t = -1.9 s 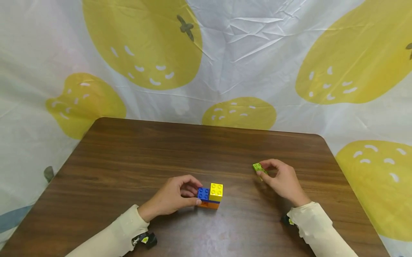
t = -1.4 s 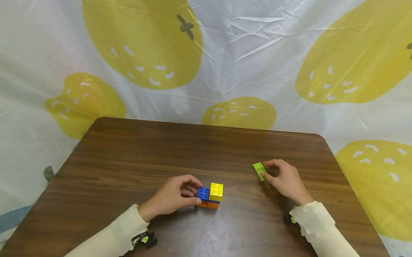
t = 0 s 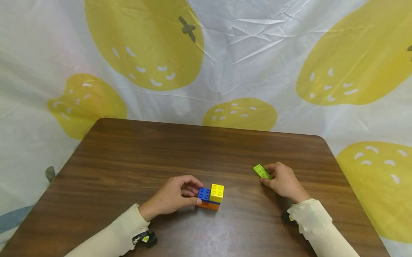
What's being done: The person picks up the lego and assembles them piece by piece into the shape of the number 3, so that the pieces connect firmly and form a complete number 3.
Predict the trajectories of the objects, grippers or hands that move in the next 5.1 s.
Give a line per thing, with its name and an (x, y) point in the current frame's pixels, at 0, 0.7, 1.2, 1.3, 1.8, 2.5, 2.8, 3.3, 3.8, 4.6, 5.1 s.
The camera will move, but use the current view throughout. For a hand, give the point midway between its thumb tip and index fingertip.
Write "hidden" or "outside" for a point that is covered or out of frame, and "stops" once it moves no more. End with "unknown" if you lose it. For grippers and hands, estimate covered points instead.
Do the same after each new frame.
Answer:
lime green flat lego brick: (262, 172) (261, 171) (260, 170) (259, 170) (253, 169) (244, 173) (241, 174) (236, 176) (228, 179) (213, 185) (211, 187)
right hand: (261, 172) (262, 169) (260, 169) (259, 169) (254, 169) (245, 172) (243, 173) (238, 175) (230, 179) (217, 183) (216, 186)

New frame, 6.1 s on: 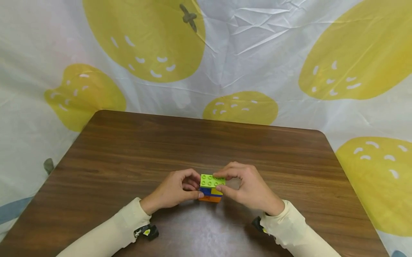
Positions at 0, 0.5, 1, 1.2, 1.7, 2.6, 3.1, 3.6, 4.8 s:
lime green flat lego brick: (212, 181) (212, 182) (213, 182) (212, 182) (212, 182) (213, 182) (214, 181) (214, 175) (217, 156)
orange, blue and yellow lego stack: (210, 193) (210, 194) (211, 194) (210, 194) (210, 195) (211, 194) (212, 194) (213, 195) (218, 177)
left hand: (205, 185) (205, 186) (206, 185) (205, 185) (205, 185) (205, 186) (206, 185) (206, 182) (208, 165)
right hand: (216, 179) (216, 180) (216, 180) (216, 180) (219, 179) (222, 185) (222, 185) (223, 182) (226, 164)

